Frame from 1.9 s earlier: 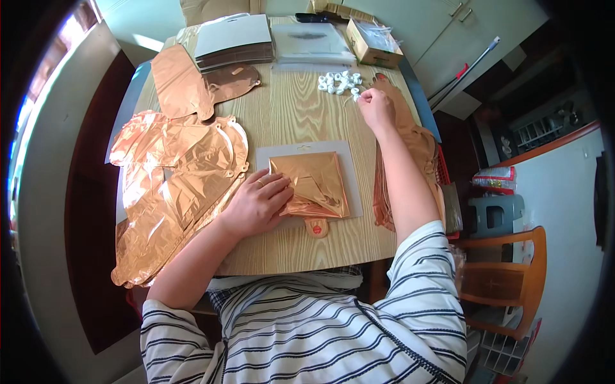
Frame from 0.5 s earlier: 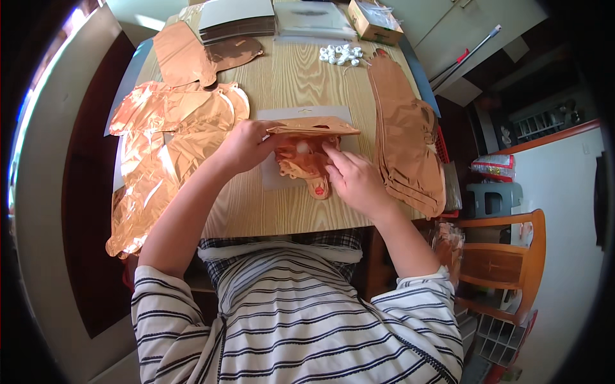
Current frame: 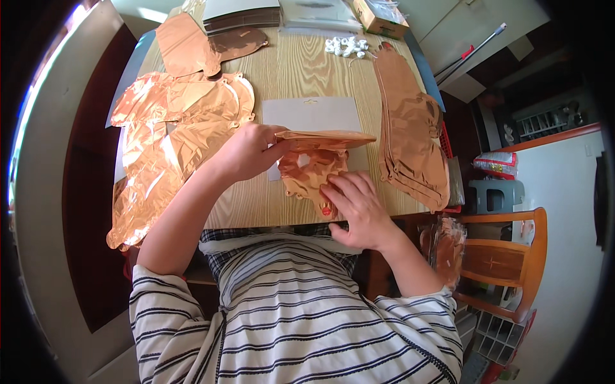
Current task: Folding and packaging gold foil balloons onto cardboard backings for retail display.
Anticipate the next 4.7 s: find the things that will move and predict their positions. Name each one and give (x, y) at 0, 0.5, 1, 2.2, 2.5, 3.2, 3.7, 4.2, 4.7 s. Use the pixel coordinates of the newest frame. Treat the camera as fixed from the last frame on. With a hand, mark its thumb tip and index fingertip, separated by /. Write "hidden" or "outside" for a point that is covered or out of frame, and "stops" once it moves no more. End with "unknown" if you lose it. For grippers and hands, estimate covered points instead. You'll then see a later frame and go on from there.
folded gold foil balloon: (317, 156) (316, 155) (320, 145) (316, 115) (318, 166) (315, 159) (312, 158) (308, 158) (307, 159)
grey cardboard backing card: (312, 130) (312, 130) (312, 130) (313, 105) (314, 149) (316, 158) (313, 156) (309, 157) (307, 157)
left hand: (288, 144)/(290, 136) (286, 144)/(288, 137) (287, 151)/(298, 138) (276, 151)/(282, 102) (273, 175)/(279, 123) (297, 175)/(294, 121) (309, 181)/(289, 129) (290, 149)/(284, 121) (302, 177)/(283, 129)
right hand: (337, 220)/(328, 188) (338, 187)/(337, 181) (329, 141)/(337, 137) (324, 111)/(334, 86) (328, 162)/(340, 129) (320, 159)/(338, 127) (317, 161)/(336, 128) (301, 160)/(315, 123) unknown

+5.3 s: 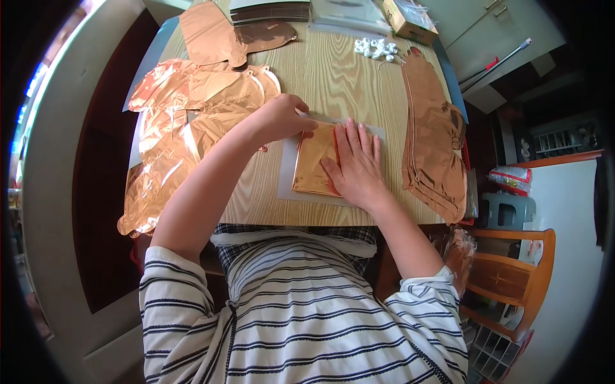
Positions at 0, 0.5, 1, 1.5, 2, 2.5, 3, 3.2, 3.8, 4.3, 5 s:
folded gold foil balloon: (329, 159) (331, 159) (332, 161) (334, 162) (339, 169) (337, 176) (346, 178) (337, 177) (332, 179) (335, 177) (338, 178)
grey cardboard backing card: (331, 159) (333, 163) (334, 166) (335, 173) stops
left hand: (312, 126)/(301, 111) (316, 127)/(303, 118) (312, 129)/(308, 122) (309, 127)/(306, 111) (310, 138)/(305, 122) (331, 138)/(322, 138) (301, 132)/(294, 135) (330, 143)/(321, 144) (325, 145)/(318, 150) (328, 143)/(319, 149) (335, 184)/(329, 142)
right hand: (324, 159)/(343, 125) (326, 159)/(346, 125) (329, 158)/(349, 123) (334, 128)/(338, 133) (340, 134)/(344, 140) (340, 138)/(341, 141) (347, 144)/(347, 146) (339, 141)/(339, 144) (358, 142)/(363, 150) (362, 142)/(371, 150) (360, 141)/(371, 141)

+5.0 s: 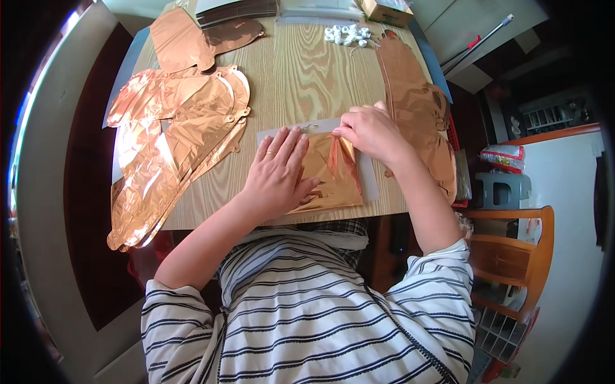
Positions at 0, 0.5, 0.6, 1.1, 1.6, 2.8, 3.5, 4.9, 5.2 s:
folded gold foil balloon: (317, 172) (317, 170) (316, 168) (320, 163) (318, 167) (310, 171) (312, 165) (312, 167) (314, 207)
grey cardboard backing card: (316, 168) (315, 165) (314, 163) (318, 160) (315, 168) (311, 172) (311, 169) (313, 171) (314, 209)
clear plastic bag with warning text: hidden hidden hidden hidden hidden hidden (311, 3) (302, 94) (296, 119)
left hand: (314, 178)/(304, 135) (319, 184)/(298, 135) (319, 185)/(296, 135) (310, 189)/(300, 131) (304, 192)/(299, 132) (310, 189)/(296, 136) (312, 186)/(298, 141) (258, 83)/(259, 80) (272, 128)/(272, 126)
right hand: (337, 131)/(349, 130) (327, 161)/(334, 123) (325, 157)/(330, 119) (363, 137)/(355, 113) (351, 152)/(356, 121) (317, 176)/(336, 135) (326, 8)/(341, 6) (325, 151)/(330, 129) (329, 184)/(330, 163)

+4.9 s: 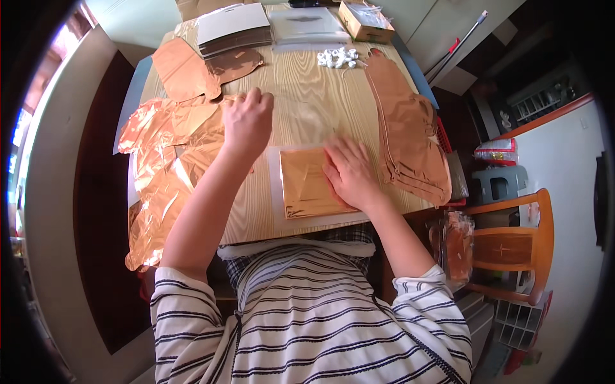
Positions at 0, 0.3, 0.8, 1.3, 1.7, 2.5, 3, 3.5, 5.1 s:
folded gold foil balloon: (318, 182) (323, 218) (323, 215) (344, 236) (335, 212) (326, 204) (322, 203) (304, 215) (310, 245)
grey cardboard backing card: (319, 185) (323, 219) (324, 216) (345, 234) (336, 212) (329, 202) (322, 201) (308, 214) (311, 242)
clear plastic bag with warning text: (303, 117) (299, 140) (302, 143) (303, 146) (303, 150) (306, 148) (310, 156) (299, 188) (311, 242)
left hand: (263, 110)/(264, 108) (279, 150)/(279, 148) (287, 158)/(284, 156) (288, 170)/(288, 165) (292, 180)/(292, 174) (301, 188)/(301, 182) (310, 205)/(319, 194) (269, 207)/(276, 195) (280, 267)/(285, 263)
right hand: (328, 166)/(330, 147) (334, 196)/(333, 176) (346, 235)/(334, 229) (373, 248)/(372, 245) (357, 227)/(355, 221) (343, 225)/(343, 213) (338, 226)/(336, 216) (327, 247)/(322, 237) (363, 229)/(348, 232)

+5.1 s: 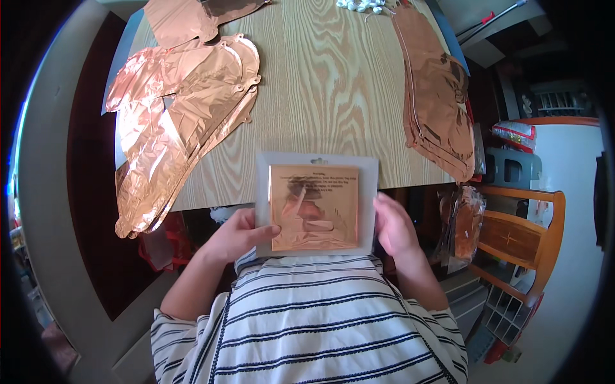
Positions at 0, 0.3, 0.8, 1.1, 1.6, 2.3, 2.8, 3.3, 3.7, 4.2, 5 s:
folded gold foil balloon: (314, 207) (313, 215) (307, 203) (307, 196) (309, 173) (310, 152) (312, 143) stops
grey cardboard backing card: (316, 204) (314, 212) (309, 199) (308, 190) (309, 168) (312, 145) (314, 137) stops
clear plastic bag with warning text: (316, 204) (314, 212) (309, 199) (308, 191) (309, 170) (312, 148) (314, 140) stops
clear plastic straw: hidden hidden hidden hidden hidden hidden hidden hidden outside outside (357, 160)
left hand: (279, 232)/(285, 226) (273, 212)/(283, 207) (284, 245)/(271, 205) (278, 244)/(249, 194) (285, 234)/(248, 179) (301, 197)/(321, 162) (311, 197)/(320, 157) (313, 200)/(318, 161) (312, 200)/(319, 160) (310, 192)/(318, 158) (306, 178)/(309, 169)
right hand: (377, 196)/(359, 197) (366, 199)/(352, 193) (355, 232)/(359, 198) (354, 241)/(367, 194) (360, 209)/(360, 194) (359, 190)/(366, 198) (331, 4)/(332, 4) outside outside outside (362, 181)/(367, 177)

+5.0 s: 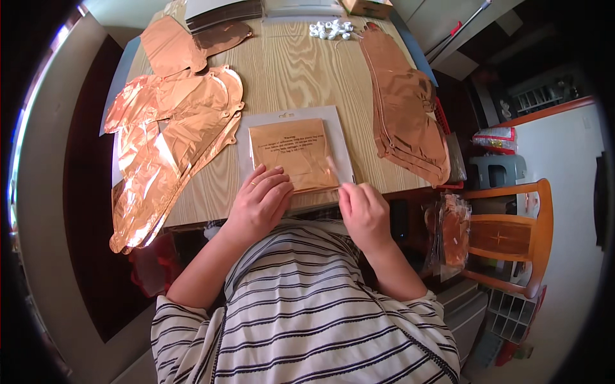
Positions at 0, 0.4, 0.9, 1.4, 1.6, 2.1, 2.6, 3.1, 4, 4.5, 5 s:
thin adhesive liner strip: hidden hidden hidden hidden hidden hidden (343, 200) (319, 228) hidden hidden hidden
left hand: (288, 193)/(290, 184) (291, 199)/(292, 189) (296, 205)/(309, 193) (300, 206)/(313, 193) (298, 207)/(312, 193) (297, 207)/(314, 193) (297, 209)/(313, 193) (300, 218)/(314, 194) (193, 272)/(192, 275) (189, 256)/(202, 259) (210, 263)/(198, 259)
right hand: (340, 193)/(344, 188) (343, 194)/(345, 173) (352, 201)/(351, 186) (352, 203)/(355, 199) (345, 218)/(351, 215) (354, 201)/(357, 195) (353, 202)/(359, 198) (338, 246)/(343, 243) (332, 207)/(335, 202) (341, 215)/(342, 200) (344, 208)/(341, 189)

